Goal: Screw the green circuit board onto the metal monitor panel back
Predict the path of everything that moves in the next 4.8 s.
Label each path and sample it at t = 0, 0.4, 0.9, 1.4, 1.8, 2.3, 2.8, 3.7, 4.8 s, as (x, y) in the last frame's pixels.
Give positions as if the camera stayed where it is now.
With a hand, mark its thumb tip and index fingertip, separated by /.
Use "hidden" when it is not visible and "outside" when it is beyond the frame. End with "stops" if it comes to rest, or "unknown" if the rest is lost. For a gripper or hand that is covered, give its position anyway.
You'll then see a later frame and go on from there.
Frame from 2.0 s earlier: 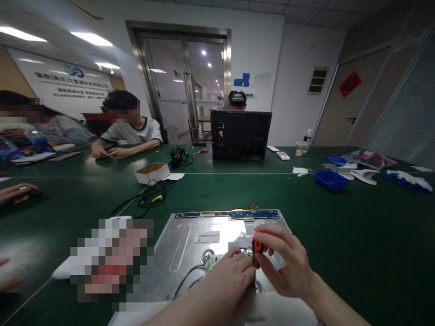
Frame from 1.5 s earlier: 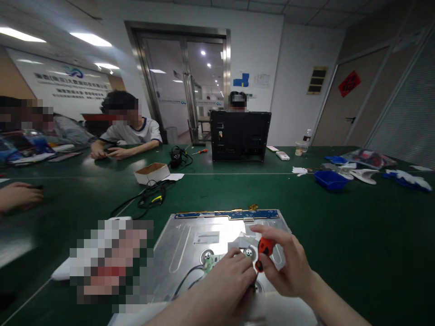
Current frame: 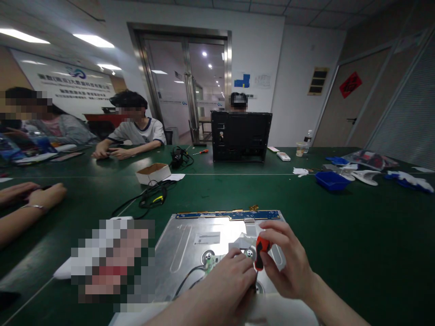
right hand: (269, 253)/(260, 239) (261, 255)/(262, 245) (268, 255)/(260, 242) (268, 254)/(263, 241) (259, 265)/(266, 246) (262, 260)/(257, 244) (265, 259)/(262, 241) (261, 257)/(263, 244) (256, 255)/(259, 236)

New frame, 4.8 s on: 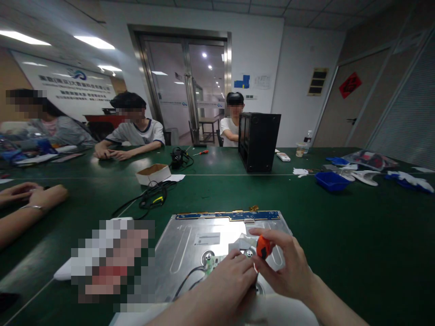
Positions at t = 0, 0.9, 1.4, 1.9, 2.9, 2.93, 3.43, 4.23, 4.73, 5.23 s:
right hand: (257, 255)/(259, 236) (269, 260)/(262, 241) (270, 263)/(262, 245) (268, 261)/(257, 242) (265, 265)/(255, 242) (266, 265)/(255, 242) (264, 263)/(254, 241) (265, 263)/(255, 241) (263, 262)/(257, 245) (260, 260)/(254, 243)

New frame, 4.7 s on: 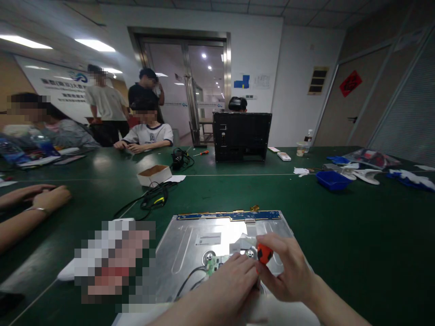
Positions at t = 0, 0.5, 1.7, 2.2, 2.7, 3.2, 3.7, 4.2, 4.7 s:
orange and black screwdriver: (264, 255) (263, 254) (275, 250) (289, 223) (284, 278) (303, 263) (329, 253) (354, 245) (373, 219)
metal monitor panel: (224, 269) (224, 269) (224, 269) (224, 269) (227, 273) (259, 272) (301, 265) (327, 260) (346, 252)
green circuit board: (215, 265) hidden hidden (230, 276) (230, 279) (264, 275) (309, 268) (336, 263) (358, 253)
right hand: (263, 262)/(257, 245) (260, 260)/(254, 243) (274, 255)/(274, 235) (284, 226)/(276, 219) (281, 276)/(272, 271) (296, 259)/(297, 270) (318, 248)/(314, 248) (353, 245)/(345, 245) (362, 213)/(363, 221)

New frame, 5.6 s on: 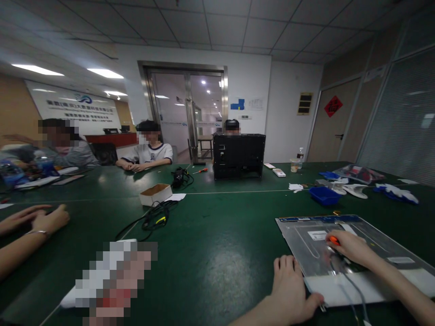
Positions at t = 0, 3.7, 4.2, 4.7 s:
orange and black screwdriver: (333, 241) hidden hidden (260, 324)
metal monitor panel: (343, 256) (315, 274) (268, 292) (245, 294)
green circuit board: (355, 264) (330, 286) (279, 307) (243, 306)
left hand: (327, 301)/(305, 266) (246, 294)/(249, 269) (237, 260)/(240, 251) (212, 264)/(218, 251)

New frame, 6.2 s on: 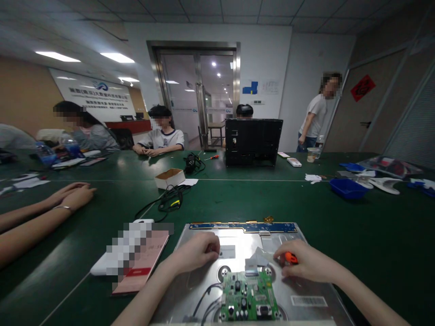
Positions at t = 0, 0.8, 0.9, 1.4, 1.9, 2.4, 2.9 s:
orange and black screwdriver: (290, 259) (279, 254) (280, 254) (246, 247) (237, 245) (262, 247) (264, 254)
left hand: (215, 256)/(216, 257) (219, 257)/(221, 257) (219, 256)/(222, 258) (219, 259)/(223, 260) (212, 277)/(212, 274) (216, 303)/(211, 299) (223, 252)/(222, 256)
right hand: (283, 275)/(274, 262) (283, 262)/(278, 264) (283, 259)/(278, 263) (246, 251)/(241, 252) (230, 255)/(224, 244) (257, 248)/(251, 246) (253, 263)/(250, 256)

